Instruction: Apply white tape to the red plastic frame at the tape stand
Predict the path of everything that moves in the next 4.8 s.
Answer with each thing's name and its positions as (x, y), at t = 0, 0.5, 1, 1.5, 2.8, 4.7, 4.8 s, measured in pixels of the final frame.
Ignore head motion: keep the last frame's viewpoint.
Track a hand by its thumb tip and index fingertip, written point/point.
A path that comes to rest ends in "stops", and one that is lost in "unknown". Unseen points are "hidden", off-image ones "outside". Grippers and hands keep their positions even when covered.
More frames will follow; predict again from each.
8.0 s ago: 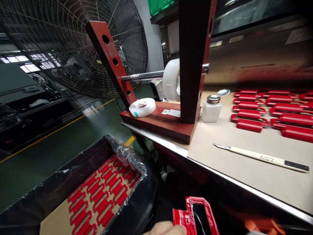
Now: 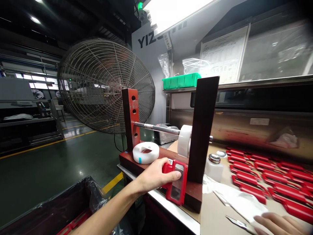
red plastic frame: (175, 181) (177, 181) (175, 182) (175, 183) (174, 195) (170, 204) (166, 188)
craft knife with cream handle: hidden hidden (207, 175) (193, 168) hidden (252, 232) (252, 232)
left hand: (184, 174)/(170, 173) (181, 162)/(168, 172) (179, 162)/(168, 173) (179, 163)/(167, 172) (187, 181)/(168, 183) (163, 182)/(165, 181) (158, 171)/(162, 170)

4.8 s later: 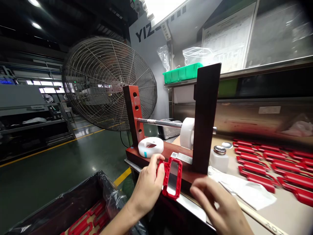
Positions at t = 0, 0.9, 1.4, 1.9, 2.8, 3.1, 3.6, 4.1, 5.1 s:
red plastic frame: (171, 178) (173, 160) (173, 159) (174, 160) (183, 170) stops
left hand: (162, 163)/(166, 162) (164, 149)/(168, 147) (164, 149)/(168, 146) (165, 150)/(170, 146) (185, 160)/(177, 158) (183, 163)/(175, 159) (184, 164)/(175, 159) (183, 163)/(173, 159) (173, 155)/(175, 160)
right hand: (193, 189)/(192, 193) (185, 149)/(185, 157) (188, 145)/(186, 156) (184, 153)/(186, 163) (185, 187)/(193, 204) (186, 187)/(193, 204) (186, 186)/(191, 202) (185, 185)/(192, 203) (184, 189)/(178, 190)

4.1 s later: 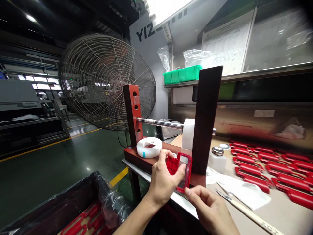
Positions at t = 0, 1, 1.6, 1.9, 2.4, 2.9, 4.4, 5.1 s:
craft knife with cream handle: (250, 215) (250, 215) (250, 215) (250, 215) (250, 215) (250, 215) hidden (214, 163)
left hand: (183, 164)/(173, 159) (172, 155)/(175, 160) (173, 156)/(176, 161) (172, 156)/(175, 159) (173, 157)/(176, 161) (173, 155)/(174, 160) (184, 156)/(172, 160) (182, 157)/(172, 161)
right hand: (185, 186)/(192, 204) (183, 190)/(178, 191) (189, 194)/(182, 192) (192, 193)/(183, 191) (198, 194)/(187, 191) (200, 187)/(187, 157) unknown

